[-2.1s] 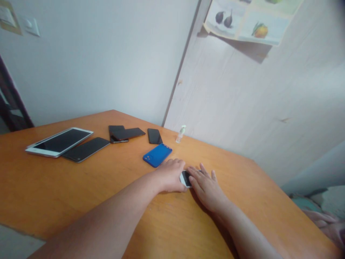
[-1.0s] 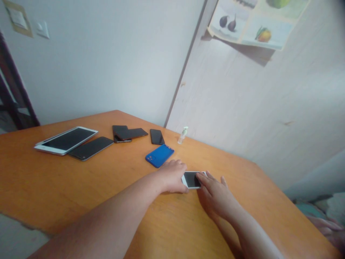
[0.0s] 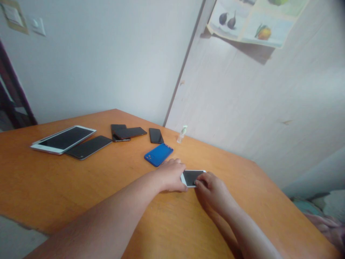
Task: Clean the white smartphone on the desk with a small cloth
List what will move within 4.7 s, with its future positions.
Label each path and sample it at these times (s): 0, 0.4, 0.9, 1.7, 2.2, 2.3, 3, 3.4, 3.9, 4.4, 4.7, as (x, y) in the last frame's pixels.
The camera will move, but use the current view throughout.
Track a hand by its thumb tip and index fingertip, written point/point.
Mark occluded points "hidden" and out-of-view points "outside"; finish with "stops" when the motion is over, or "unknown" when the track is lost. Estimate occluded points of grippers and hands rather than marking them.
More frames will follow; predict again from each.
left hand: (188, 191)/(184, 176) (188, 191)/(184, 176) (187, 190)/(184, 175) (188, 190)/(184, 177) (188, 190)/(184, 177) (188, 190)/(184, 177) (188, 187)/(186, 172) stops
right hand: (200, 182)/(198, 185) (203, 181)/(202, 183) (204, 180)/(200, 182) (198, 182)/(192, 175) (197, 180)/(193, 172) (197, 181)/(193, 172) (190, 182)/(184, 172) (187, 181)/(180, 170) (187, 182)/(178, 171) (188, 182)/(180, 172) (190, 184)/(184, 173)

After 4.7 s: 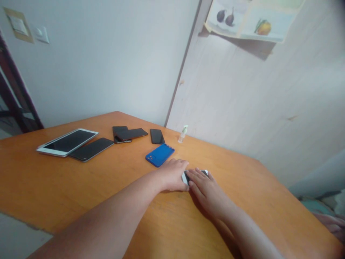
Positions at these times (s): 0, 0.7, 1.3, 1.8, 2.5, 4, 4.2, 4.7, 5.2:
left hand: (190, 188)/(189, 170) (189, 188)/(184, 178) (190, 189)/(185, 178) (190, 189)/(185, 178) (189, 189)/(184, 178) (188, 186)/(188, 174) stops
right hand: (191, 184)/(185, 173) (193, 181)/(190, 172) (198, 186)/(193, 176) (199, 184)/(194, 176) (197, 179)/(195, 172) (204, 178)/(201, 175) (205, 180)/(203, 178) (204, 178)/(202, 175) (199, 181)/(200, 180)

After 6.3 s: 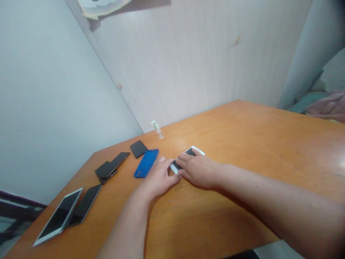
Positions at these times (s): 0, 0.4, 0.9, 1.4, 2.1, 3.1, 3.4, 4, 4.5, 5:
small white cloth: hidden hidden hidden hidden hidden hidden (189, 161) (197, 154) stops
left hand: (180, 174)/(178, 169) (180, 175)/(177, 167) (178, 176)/(176, 161) (178, 177)/(175, 159) (178, 178)/(175, 162) (181, 179)/(177, 170) stops
right hand: (179, 172)/(178, 167) (178, 174)/(177, 169) (175, 176)/(176, 171) (175, 176)/(175, 174) (173, 180)/(170, 170) (192, 180)/(183, 173) (196, 164)/(192, 167) (198, 152)/(199, 155) (196, 153)/(198, 157) (196, 155)/(197, 158)

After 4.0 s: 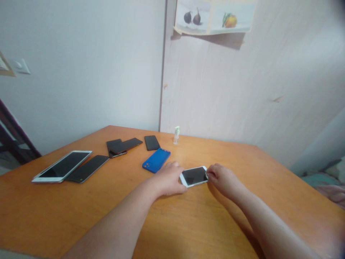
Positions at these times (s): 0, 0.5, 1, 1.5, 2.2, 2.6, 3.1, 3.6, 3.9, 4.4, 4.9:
small white cloth: (207, 176) (205, 176) (204, 175) (204, 176) (194, 176) (194, 177) (191, 178) (195, 175) (190, 178) stops
right hand: (210, 174)/(208, 177) (207, 174)/(206, 178) (206, 175)/(205, 178) (205, 175)/(205, 177) (196, 191)/(192, 183) (195, 192)/(192, 184) (195, 192)/(191, 189) (198, 187)/(192, 182) (194, 192)/(188, 184) (194, 191)/(187, 183) (195, 187)/(188, 180)

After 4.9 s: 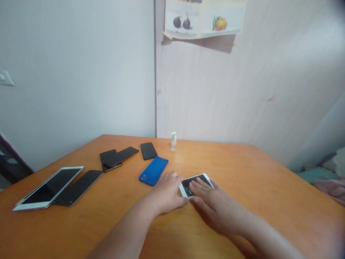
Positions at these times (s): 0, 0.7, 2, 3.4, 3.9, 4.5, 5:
small white cloth: (191, 188) (200, 183) hidden (194, 188) (201, 183) (204, 188) (198, 190)
right hand: (196, 199)/(189, 191) (202, 189)/(197, 182) (187, 195)/(179, 183) (200, 195)/(193, 185) (204, 191)/(199, 182) (207, 204)/(202, 190) (204, 205)/(197, 192)

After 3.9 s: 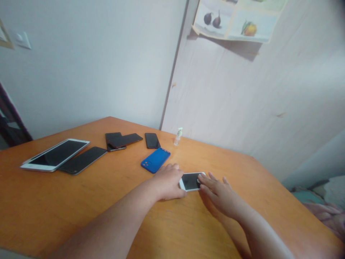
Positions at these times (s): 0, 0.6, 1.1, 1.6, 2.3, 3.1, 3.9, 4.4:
small white cloth: (199, 180) (202, 185) (196, 185) (198, 179) (206, 183) (195, 180) (197, 179) hidden
left hand: (187, 194)/(183, 182) (187, 193)/(182, 182) (187, 193)/(182, 182) (187, 193)/(182, 182) (187, 192)/(183, 181) (187, 193)/(183, 183) (187, 192)/(186, 173) (186, 193)/(186, 167)
right hand: (201, 187)/(197, 179) (203, 199)/(198, 186) (199, 199)/(194, 187) (201, 186)/(196, 176) (209, 187)/(201, 180) (198, 188)/(193, 178) (198, 180)/(194, 173) (192, 197)/(182, 187)

